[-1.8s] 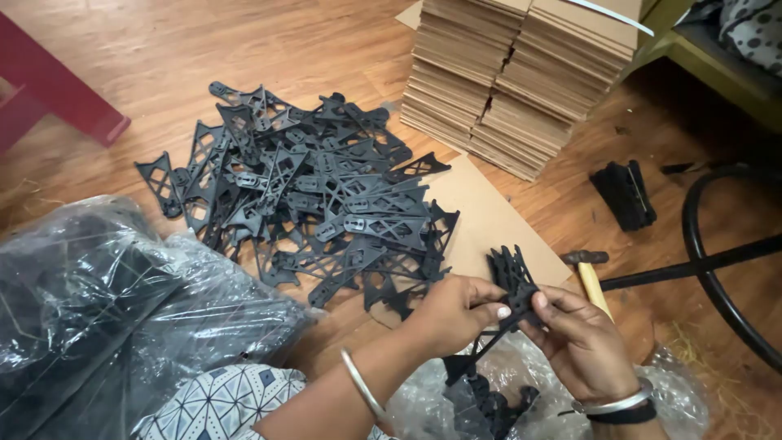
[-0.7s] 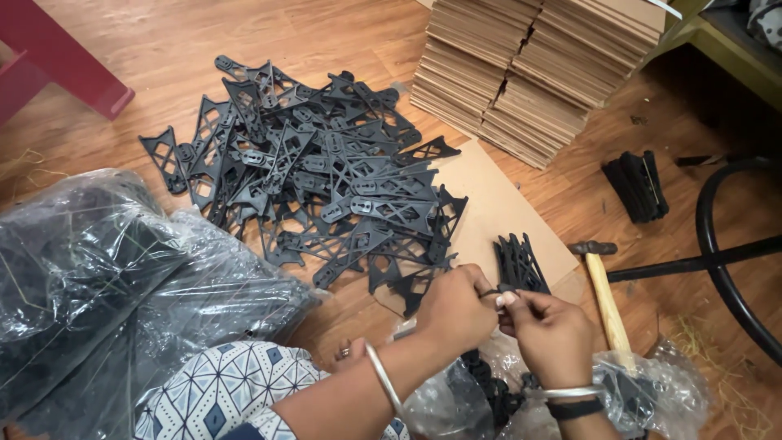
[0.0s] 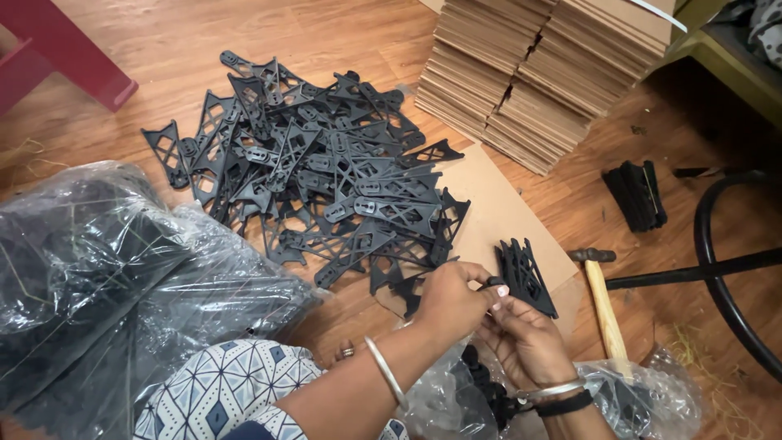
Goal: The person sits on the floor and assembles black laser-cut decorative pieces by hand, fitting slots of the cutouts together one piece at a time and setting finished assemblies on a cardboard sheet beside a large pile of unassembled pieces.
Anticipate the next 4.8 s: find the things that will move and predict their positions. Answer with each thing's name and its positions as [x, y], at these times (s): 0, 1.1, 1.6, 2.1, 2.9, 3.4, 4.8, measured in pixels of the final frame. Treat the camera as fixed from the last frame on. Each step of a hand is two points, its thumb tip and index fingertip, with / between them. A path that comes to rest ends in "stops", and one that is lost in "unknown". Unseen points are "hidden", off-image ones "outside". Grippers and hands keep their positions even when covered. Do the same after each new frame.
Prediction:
black lattice cutout piece: hidden hidden hidden [405, 185] [468, 265] [464, 279] [450, 341]
small round black connector: hidden hidden hidden hidden hidden [493, 316] [492, 297]
left hand: [501, 292]/[492, 290] [365, 156]/[296, 156] [402, 174]/[345, 175] [426, 187]/[376, 183] [469, 241]/[475, 254] [472, 249]/[480, 267] [490, 300]/[482, 297]

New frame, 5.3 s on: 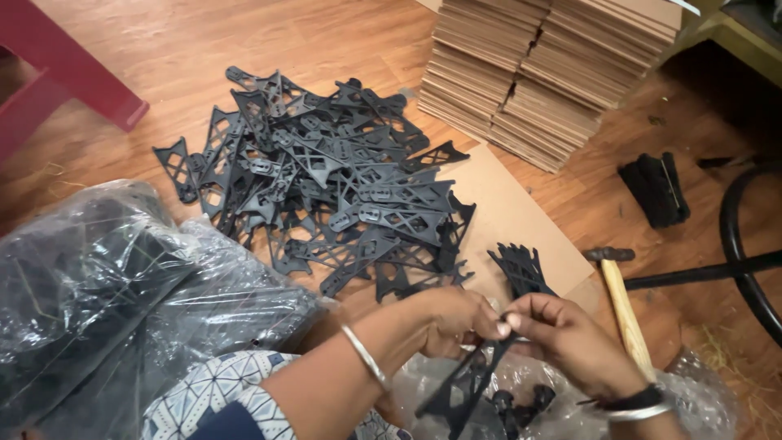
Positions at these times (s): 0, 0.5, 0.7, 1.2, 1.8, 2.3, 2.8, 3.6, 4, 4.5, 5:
black lattice cutout piece: [467, 383] [466, 397] [475, 393] [496, 392] [505, 408] [492, 400] [502, 419] [532, 291] hidden hidden hidden
black lattice cutout piece: hidden hidden hidden hidden hidden hidden hidden hidden hidden [468, 269] [483, 274]
small round black connector: [507, 325] [507, 326] [506, 326] [519, 342] [531, 335] [501, 370] [512, 362] hidden hidden hidden hidden
left hand: [507, 328]/[500, 325] [506, 358]/[488, 346] [498, 338]/[491, 334] [525, 362]/[523, 352] [507, 333]/[511, 335] [513, 410]/[483, 385] [508, 391]/[502, 370] [494, 274]/[445, 245] [500, 274]/[466, 277] [468, 264]/[470, 255] [481, 248]/[484, 256]
right hand: [520, 313]/[511, 312] [507, 340]/[510, 340] [520, 342]/[508, 334] [517, 357]/[515, 347] [534, 354]/[524, 344] [484, 377]/[488, 360] [532, 358]/[520, 349] [522, 329]/[561, 291] [501, 333]/[504, 319] [517, 396]/[524, 371] [504, 384]/[508, 375]

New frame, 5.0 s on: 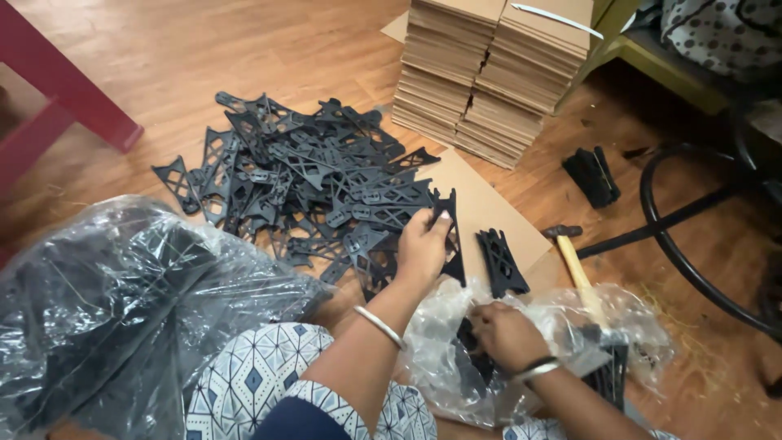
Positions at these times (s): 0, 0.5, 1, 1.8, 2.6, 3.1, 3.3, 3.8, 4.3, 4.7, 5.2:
black lattice cutout piece: [450, 238] [459, 281] [459, 306] [455, 317] [457, 308] [499, 255] hidden hidden hidden hidden hidden
black lattice cutout piece: hidden hidden hidden hidden hidden hidden hidden [431, 266] [439, 251] [442, 278] [467, 299]
small round black connector: hidden [495, 283] [485, 263] [484, 267] [477, 255] hidden hidden hidden hidden hidden hidden
left hand: [446, 218]/[449, 224] [467, 259]/[469, 252] [475, 281]/[476, 282] [481, 270]/[479, 273] [473, 261]/[470, 263] [412, 208]/[389, 205] [423, 217]/[388, 217] [441, 239]/[422, 237] [443, 221]/[444, 232] [450, 244]/[448, 249] [485, 291]/[468, 288]
right hand: [475, 324]/[478, 318] [499, 299]/[505, 285] [496, 267]/[489, 253] [495, 263]/[487, 260] [487, 266]/[479, 266] [483, 274]/[515, 256] [490, 278]/[514, 270] [504, 277]/[530, 270] [468, 328]/[474, 312] [482, 320]/[472, 306] [508, 300]/[517, 283]

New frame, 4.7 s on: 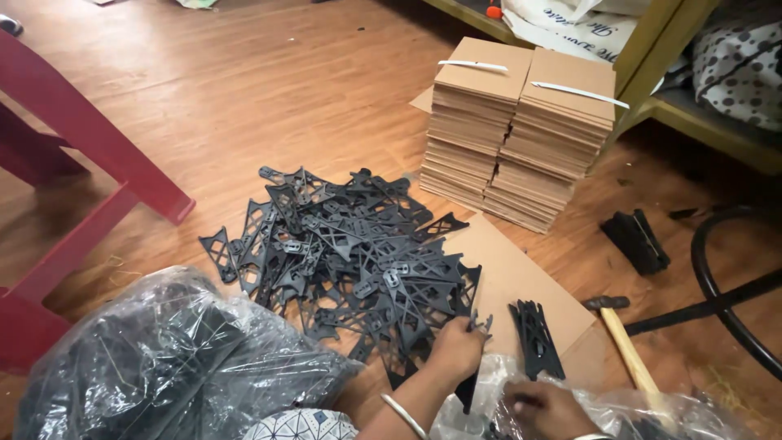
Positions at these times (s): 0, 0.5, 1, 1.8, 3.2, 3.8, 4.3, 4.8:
black lattice cutout piece: [472, 364] [500, 393] [495, 417] [497, 410] [538, 338] hidden hidden hidden
black lattice cutout piece: hidden hidden hidden hidden [465, 360] [477, 342] [492, 354] [499, 362]
small round black connector: hidden [562, 382] [560, 354] [529, 374] hidden hidden hidden hidden
left hand: [480, 327]/[479, 330] [519, 386]/[501, 379] [526, 396]/[525, 397] [528, 381]/[526, 386] [459, 324]/[453, 318] [475, 300]/[475, 308] [492, 312]/[498, 317] [493, 310]/[505, 327]
right hand: [520, 414]/[509, 395] [551, 390]/[561, 369] [569, 361]/[563, 342] [536, 378]/[523, 366] [520, 364]/[540, 357] [494, 403]/[499, 344] [546, 357]/[563, 358] [543, 354]/[556, 356]

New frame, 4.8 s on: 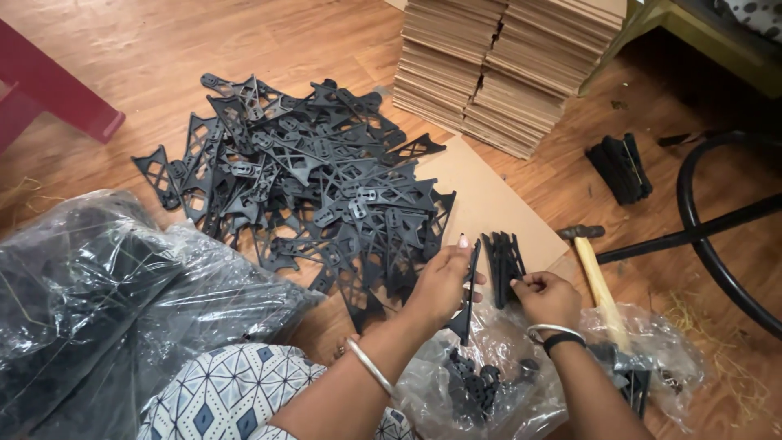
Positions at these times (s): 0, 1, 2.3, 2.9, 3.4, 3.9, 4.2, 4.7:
black lattice cutout piece: [468, 293] [462, 294] [454, 293] [473, 279] [470, 290] [457, 328] [467, 338] [458, 344]
small round black connector: hidden hidden [522, 283] [517, 254] [494, 276] [494, 282] [499, 281] [483, 290]
left hand: [465, 240]/[476, 258] [482, 266]/[475, 272] [447, 240]/[463, 254] [493, 278]/[488, 269] [496, 300]/[480, 274] [488, 287]/[482, 284] [491, 285]/[494, 286] [488, 297]/[480, 291]
right hand: [514, 283]/[526, 285] [516, 275]/[505, 276] [538, 269]/[530, 277] [534, 257]/[527, 239] [505, 275]/[497, 258] [505, 271]/[490, 265] [509, 266]/[500, 268] [486, 279]/[486, 281]

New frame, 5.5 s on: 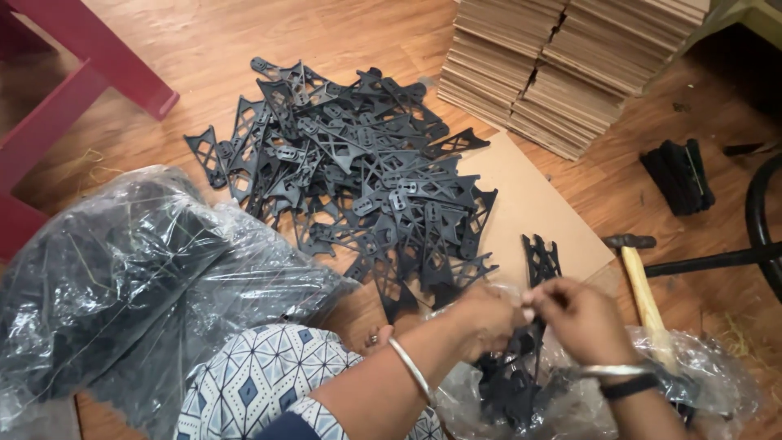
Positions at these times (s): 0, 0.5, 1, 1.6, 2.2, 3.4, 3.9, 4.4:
black lattice cutout piece: [503, 342] [510, 349] [522, 346] [517, 346] [525, 324] [514, 341] [506, 328] [503, 332]
small round black connector: hidden hidden hidden hidden [578, 275] hidden [532, 274] [527, 273]
left hand: [528, 320]/[518, 316] [538, 321]/[530, 325] [536, 331]/[516, 328] [536, 318]/[515, 317] [546, 303]/[559, 294] [540, 310]/[524, 305] [525, 285]/[515, 284] [527, 281]/[521, 285]
right hand: [536, 301]/[537, 300] [537, 305]/[534, 304] [519, 315]/[532, 317] [546, 300]/[547, 300] [604, 271]/[591, 264] [547, 292]/[555, 290] [533, 289]/[530, 294] [532, 293]/[525, 299]

